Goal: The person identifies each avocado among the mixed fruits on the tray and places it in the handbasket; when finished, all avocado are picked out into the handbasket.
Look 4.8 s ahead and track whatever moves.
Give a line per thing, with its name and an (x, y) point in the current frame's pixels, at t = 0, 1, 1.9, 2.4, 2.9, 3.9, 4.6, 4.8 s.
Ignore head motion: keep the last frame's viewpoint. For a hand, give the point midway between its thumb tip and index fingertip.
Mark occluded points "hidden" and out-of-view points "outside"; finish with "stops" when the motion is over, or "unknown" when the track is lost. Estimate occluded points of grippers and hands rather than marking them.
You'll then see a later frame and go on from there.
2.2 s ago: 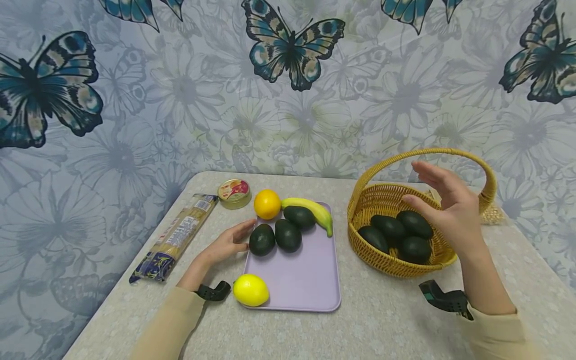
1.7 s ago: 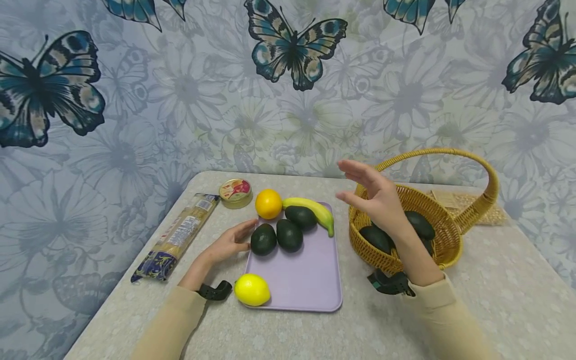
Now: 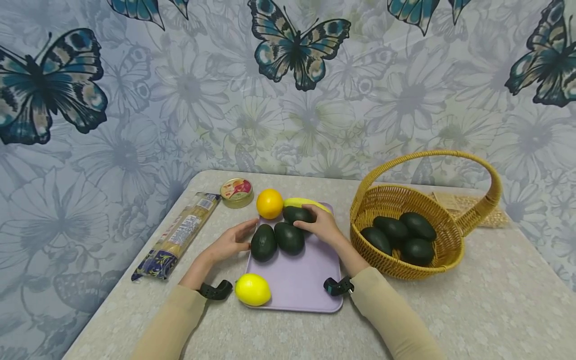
dark green avocado: (298, 216) (294, 204) (385, 231) (406, 245) (400, 250) (396, 252) stops
right hand: (291, 213) (289, 198) (381, 225) (402, 240) (397, 245) (396, 234) (312, 212) (296, 218)

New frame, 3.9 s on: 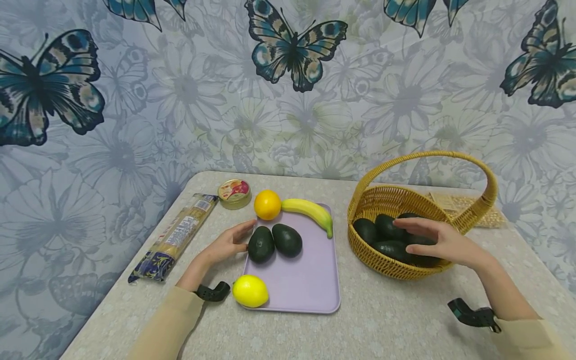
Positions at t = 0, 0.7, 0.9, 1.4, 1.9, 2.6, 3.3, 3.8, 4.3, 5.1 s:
dark green avocado: (287, 240) (287, 240) (287, 240) (287, 240) (287, 238) (282, 231) (317, 212) (365, 215) (390, 220) (385, 225)
right hand: (393, 234) (309, 212) (293, 218) (279, 232) (277, 237) (270, 230) (306, 209) (354, 212) (377, 217) (375, 218)

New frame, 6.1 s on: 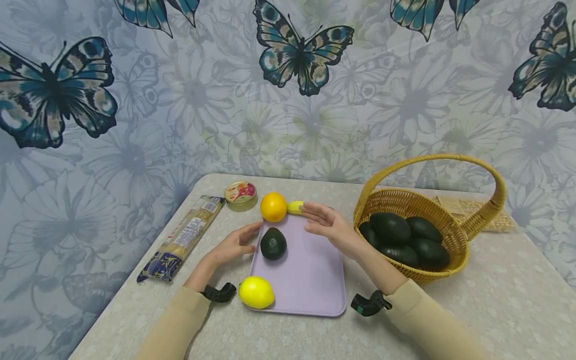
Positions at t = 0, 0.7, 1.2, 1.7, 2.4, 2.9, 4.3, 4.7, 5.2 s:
dark green avocado: (274, 244) (273, 244) (273, 243) (275, 232) (341, 234) (418, 219) (425, 229) (424, 227) (422, 224)
right hand: (297, 215) (268, 236) (263, 240) (267, 228) (336, 231) (412, 217) (417, 223) (414, 220) (412, 218)

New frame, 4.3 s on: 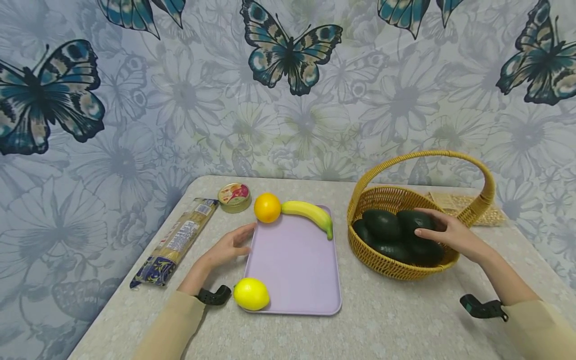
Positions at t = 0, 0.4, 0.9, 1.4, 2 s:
dark green avocado: (417, 226) (416, 224) (413, 221) (427, 222) (431, 222)
right hand: (409, 219) (406, 217) (404, 215) (418, 217) (422, 220)

